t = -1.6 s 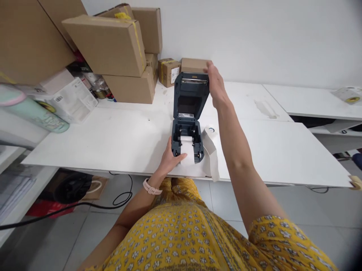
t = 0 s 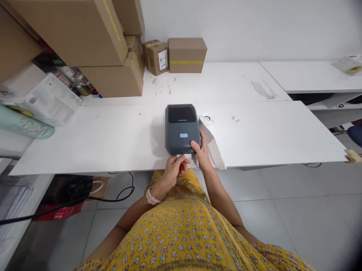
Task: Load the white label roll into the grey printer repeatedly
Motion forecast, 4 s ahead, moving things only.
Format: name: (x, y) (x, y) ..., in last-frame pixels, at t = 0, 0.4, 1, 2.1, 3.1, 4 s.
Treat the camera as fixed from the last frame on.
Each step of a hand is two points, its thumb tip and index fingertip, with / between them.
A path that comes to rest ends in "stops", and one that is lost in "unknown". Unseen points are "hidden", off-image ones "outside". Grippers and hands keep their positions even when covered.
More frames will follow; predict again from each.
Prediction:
grey label printer with hinged lid: (183, 130) (181, 128) (182, 128) (181, 110) stops
small narrow white label roll: hidden hidden hidden (179, 129) (228, 133) hidden
large wide white label roll: (206, 120) (206, 120) (206, 120) (206, 120) (206, 120) (185, 116)
left hand: (187, 154)/(189, 163) (177, 156)/(179, 166) (165, 141)/(164, 130) (169, 129)/(163, 115) (166, 130)/(164, 115) (166, 129)/(162, 116)
right hand: (192, 141)/(199, 130) (186, 143)/(185, 134) (198, 144)/(199, 128) (180, 130)/(176, 131) (228, 136)/(227, 127) (186, 130)/(180, 115)

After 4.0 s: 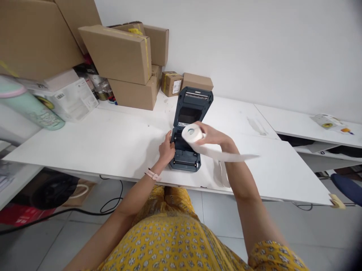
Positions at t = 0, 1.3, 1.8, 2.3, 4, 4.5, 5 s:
grey label printer with hinged lid: (188, 128) (188, 128) (189, 129) (189, 142) (187, 146) (188, 144) (188, 147)
large wide white label roll: (192, 135) (186, 142) stops
left hand: (172, 143)/(171, 131) (174, 141)/(172, 133) (183, 162)/(170, 144) (184, 171)/(165, 150) unknown
right hand: (191, 147)/(188, 133) (177, 174)/(175, 157) (216, 99)/(212, 93) (204, 146)/(199, 142) (196, 158)/(200, 148) (183, 159)/(185, 154) (199, 161)/(199, 150)

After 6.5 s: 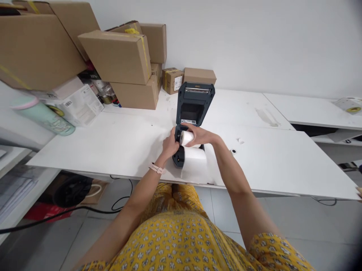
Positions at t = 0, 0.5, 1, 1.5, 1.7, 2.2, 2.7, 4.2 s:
grey label printer with hinged lid: (191, 126) (191, 126) (191, 126) (191, 126) (191, 126) (191, 126) (191, 126) (190, 142)
small narrow white label roll: (233, 152) (233, 152) (234, 152) (188, 139) (185, 144) (184, 143) (187, 144) hidden
large wide white label roll: (187, 139) (219, 140) stops
left hand: (176, 143)/(175, 126) (175, 142)/(174, 128) (176, 143)/(177, 128) (177, 142)/(172, 131) (177, 142)/(173, 131) (180, 141)/(175, 130) (183, 140)/(177, 130) (181, 155)/(172, 146)
right hand: (187, 146)/(182, 123) (219, 146)/(216, 126) (233, 156)/(229, 147) (189, 142)/(184, 134) (185, 144)/(182, 138) (186, 161)/(181, 153) (188, 164)/(181, 156) (198, 156)/(207, 146)

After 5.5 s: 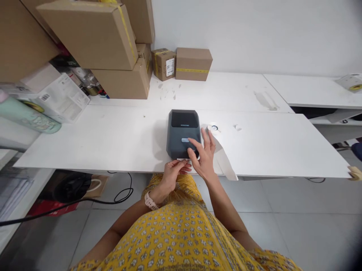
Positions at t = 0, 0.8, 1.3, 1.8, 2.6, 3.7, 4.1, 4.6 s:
grey label printer with hinged lid: (184, 134) (186, 130) (185, 121) (184, 115) stops
small narrow white label roll: hidden (182, 142) (182, 142) (181, 130) (180, 126) (206, 118) (202, 120) (201, 121)
left hand: (188, 160)/(188, 164) (165, 143)/(173, 137) (177, 133)/(168, 120) (171, 136)/(167, 119) stops
right hand: (189, 149)/(188, 139) (208, 148)/(207, 134) (211, 109)/(212, 89) (183, 128)/(178, 128) (184, 131)/(179, 129) (209, 122)/(202, 119) (205, 124)/(201, 126) (220, 139)/(212, 127)

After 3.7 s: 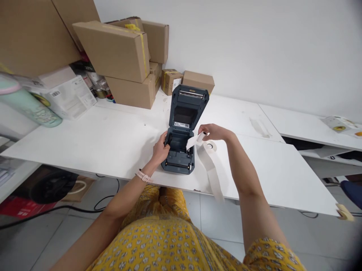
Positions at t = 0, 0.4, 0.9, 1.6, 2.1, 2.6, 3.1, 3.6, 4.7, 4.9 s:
grey label printer with hinged lid: (183, 130) (183, 130) (183, 130) (183, 130) (183, 130) (183, 130) (183, 130) (183, 129) (181, 147) (181, 147)
large wide white label roll: (209, 148) (209, 148) (209, 148) (179, 139) stops
left hand: (168, 147)/(167, 131) (168, 146)/(168, 131) (168, 146)/(167, 130) (168, 143)/(165, 132) (167, 144)/(164, 130) (167, 144)/(164, 130) (170, 141)/(165, 132) (175, 163)/(164, 146) (169, 154)/(164, 144) (170, 156)/(164, 145)
right hand: (206, 140)/(199, 136) (201, 141)/(197, 142) (214, 157)/(208, 144) (182, 149)/(178, 135) (180, 153)/(177, 140) (175, 148)/(174, 138) (170, 172)/(170, 160) (217, 110)/(216, 98) (190, 161)/(204, 151) (189, 162)/(198, 153)

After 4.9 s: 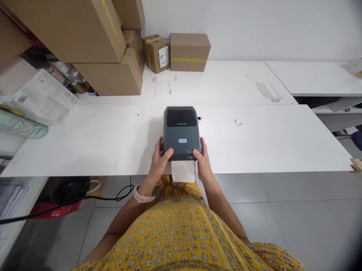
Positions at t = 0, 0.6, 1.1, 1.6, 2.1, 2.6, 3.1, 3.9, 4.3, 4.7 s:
grey label printer with hinged lid: (182, 134) (181, 134) (181, 135) (181, 136) (180, 135) (180, 135) (181, 135) (180, 114) stops
large wide white label roll: (179, 128) (179, 128) (179, 128) (179, 128) (179, 128) (179, 128) (179, 128) (179, 128) (178, 127) (205, 116)
left hand: (171, 147)/(163, 135) (172, 149)/(165, 137) (170, 167)/(166, 164) (183, 181)/(177, 186) (158, 162)/(157, 155) (166, 156)/(160, 142) (167, 156)/(160, 141) (168, 135)/(162, 121) (167, 135)/(162, 118) (167, 136)/(160, 118)

